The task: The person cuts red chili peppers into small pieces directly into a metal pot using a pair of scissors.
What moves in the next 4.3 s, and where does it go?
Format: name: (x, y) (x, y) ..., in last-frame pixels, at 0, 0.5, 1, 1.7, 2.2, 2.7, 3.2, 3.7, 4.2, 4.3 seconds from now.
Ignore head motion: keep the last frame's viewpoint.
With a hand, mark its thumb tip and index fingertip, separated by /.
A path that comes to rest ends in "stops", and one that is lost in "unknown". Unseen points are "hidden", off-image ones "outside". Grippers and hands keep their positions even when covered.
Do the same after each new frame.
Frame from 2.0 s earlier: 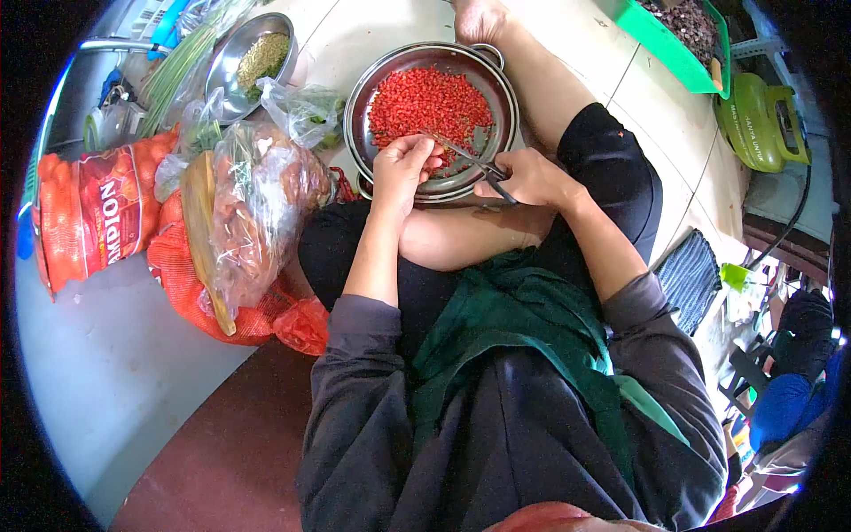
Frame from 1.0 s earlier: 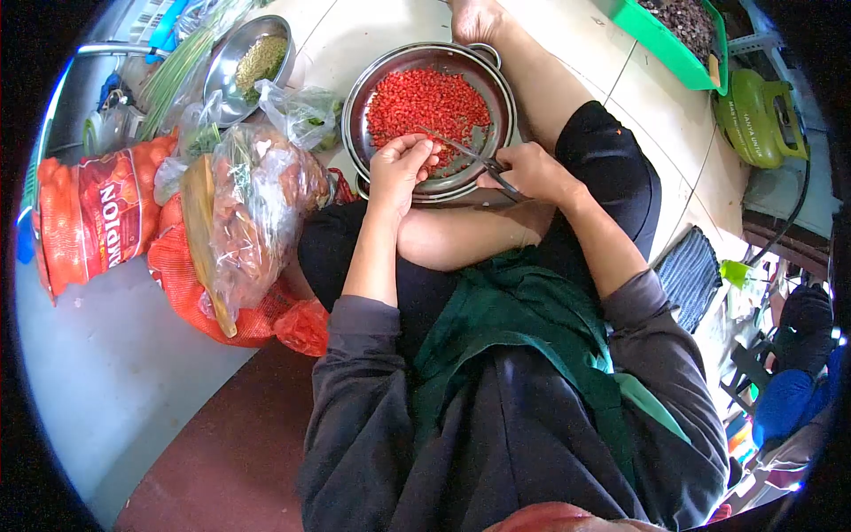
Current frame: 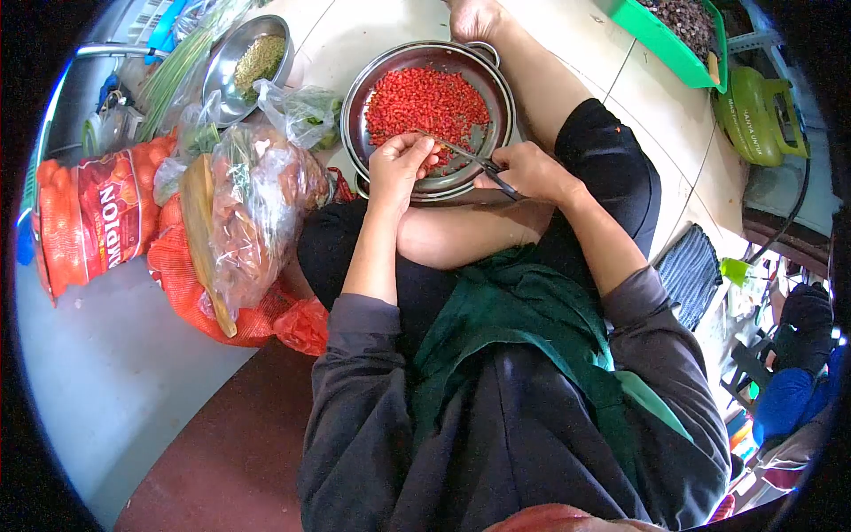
black-handled metal scissors: (481, 162) (480, 162) (479, 139) (474, 145) stops
bunch of red chili peppers: hidden hidden hidden hidden (326, 144) (410, 143) (431, 153) stops
left hand: (428, 138)/(429, 139) (427, 138)/(427, 140) (381, 133)/(368, 125) (337, 143)/(336, 143) (316, 146)/(311, 141) (406, 138)/(405, 128) (422, 142)/(421, 134) (417, 141)/(416, 133) (425, 143)/(422, 136) (424, 142)/(421, 135)
right hand: (478, 183)/(498, 174) (481, 187)/(500, 178) (478, 168)/(501, 154) (476, 174)/(500, 161) stops

